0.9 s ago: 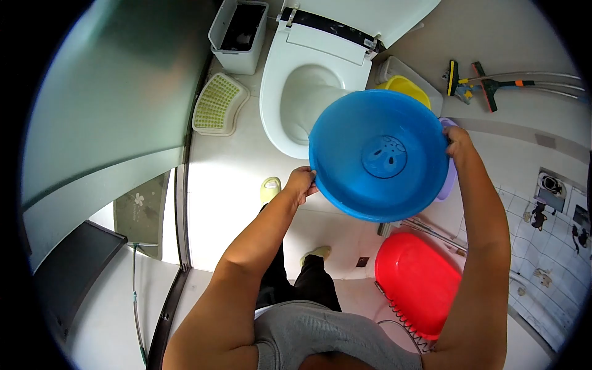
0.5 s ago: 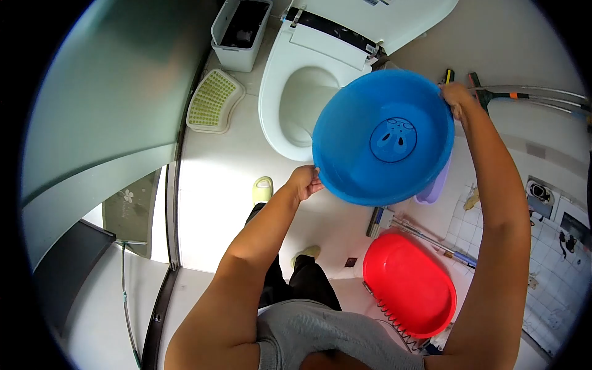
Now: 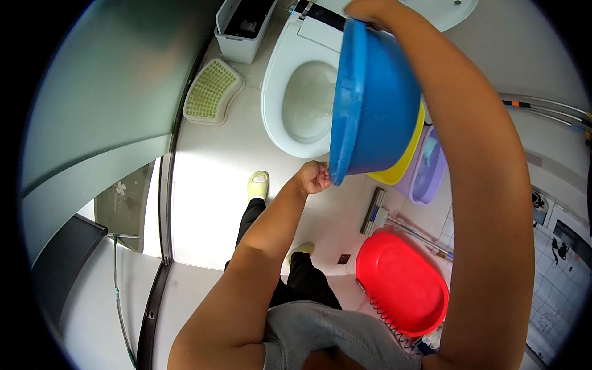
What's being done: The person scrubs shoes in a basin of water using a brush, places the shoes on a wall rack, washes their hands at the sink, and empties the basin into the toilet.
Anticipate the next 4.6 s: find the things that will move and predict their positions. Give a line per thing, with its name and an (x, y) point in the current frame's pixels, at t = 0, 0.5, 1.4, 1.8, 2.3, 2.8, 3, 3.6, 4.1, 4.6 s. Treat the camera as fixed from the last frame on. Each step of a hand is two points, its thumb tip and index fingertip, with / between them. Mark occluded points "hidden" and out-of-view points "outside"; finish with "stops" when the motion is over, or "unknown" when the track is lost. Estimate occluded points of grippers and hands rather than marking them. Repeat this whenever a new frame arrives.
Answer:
round blue plastic basin: (372, 102) (346, 117) (249, 245) (144, 254) (93, 237) (56, 181) (51, 157) (74, 92) (73, 78) (73, 78)
left hand: (332, 163)/(334, 166) (334, 171)/(339, 172) (234, 326)/(231, 321) (156, 324)/(155, 321) (92, 295)/(92, 296) (40, 243)/(40, 244) unknown
right hand: (354, 17)/(361, 17) (358, 10)/(364, 10) (367, 296)/(369, 295) (303, 294)/(310, 286) (164, 260)/(166, 257) (48, 201)/(51, 201) (45, 172)/(46, 175) (53, 106)/(55, 108) (49, 126)/(50, 127) unknown

